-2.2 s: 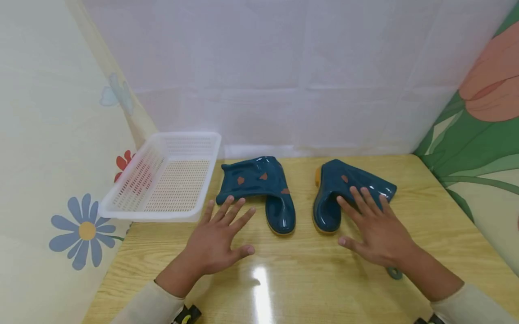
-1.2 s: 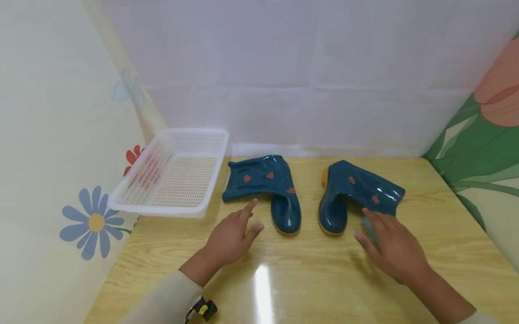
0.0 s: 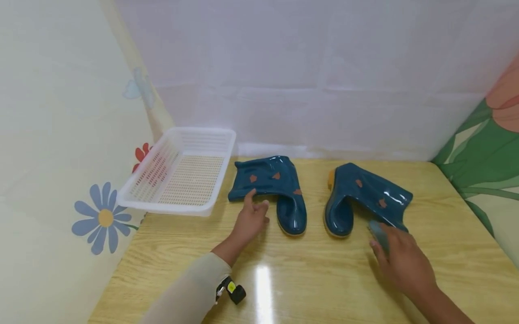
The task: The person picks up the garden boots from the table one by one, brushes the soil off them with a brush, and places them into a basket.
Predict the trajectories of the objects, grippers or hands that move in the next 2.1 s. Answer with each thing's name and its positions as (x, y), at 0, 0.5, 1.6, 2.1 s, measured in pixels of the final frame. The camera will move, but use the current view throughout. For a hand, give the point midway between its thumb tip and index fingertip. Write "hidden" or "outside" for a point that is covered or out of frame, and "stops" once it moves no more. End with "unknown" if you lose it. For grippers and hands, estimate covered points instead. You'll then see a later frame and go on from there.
left hand: (251, 194) (251, 191) (253, 181) (262, 177)
right hand: (368, 233) (373, 235) (379, 245) (379, 246)

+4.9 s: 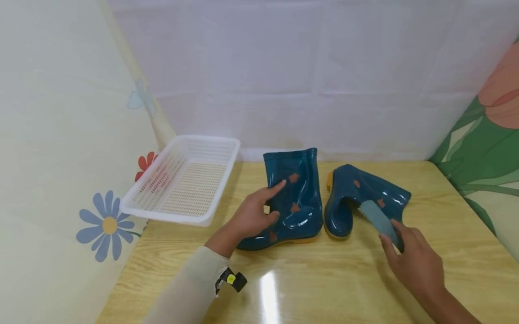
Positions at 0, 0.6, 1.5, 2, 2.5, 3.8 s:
light blue scrub brush: (383, 225) (348, 230) (308, 237) (295, 243) (297, 237) (290, 239)
right hand: (378, 229) (344, 234) (306, 241) (292, 245) (294, 243) (288, 243)

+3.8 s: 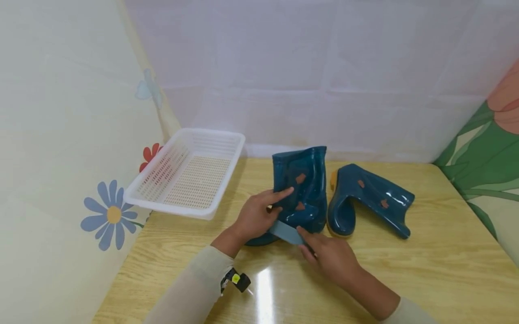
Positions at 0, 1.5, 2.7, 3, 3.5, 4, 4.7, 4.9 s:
light blue scrub brush: (292, 236) (291, 244) (293, 244) (297, 233) (297, 234) (298, 240) (303, 241) (297, 237)

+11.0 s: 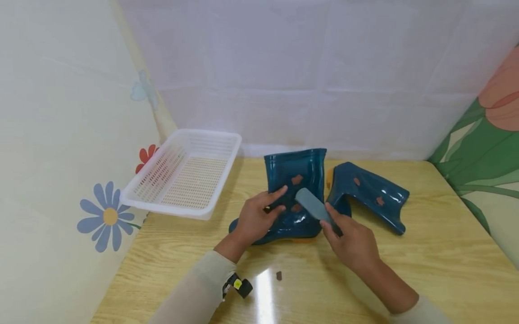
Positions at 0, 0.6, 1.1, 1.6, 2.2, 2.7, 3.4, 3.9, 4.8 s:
light blue scrub brush: (317, 210) (318, 211) (316, 214) (311, 223) (314, 218) (313, 218) (313, 219) (316, 215) (312, 227)
right hand: (314, 216) (315, 217) (314, 220) (309, 226) (310, 221) (310, 222) (311, 224) (314, 221) (309, 230)

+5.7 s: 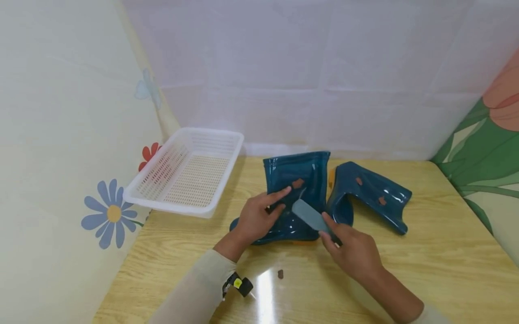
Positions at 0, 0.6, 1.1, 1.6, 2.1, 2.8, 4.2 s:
light blue scrub brush: (315, 220) (316, 218) (318, 221) (315, 224) (312, 224) (316, 224) (315, 233)

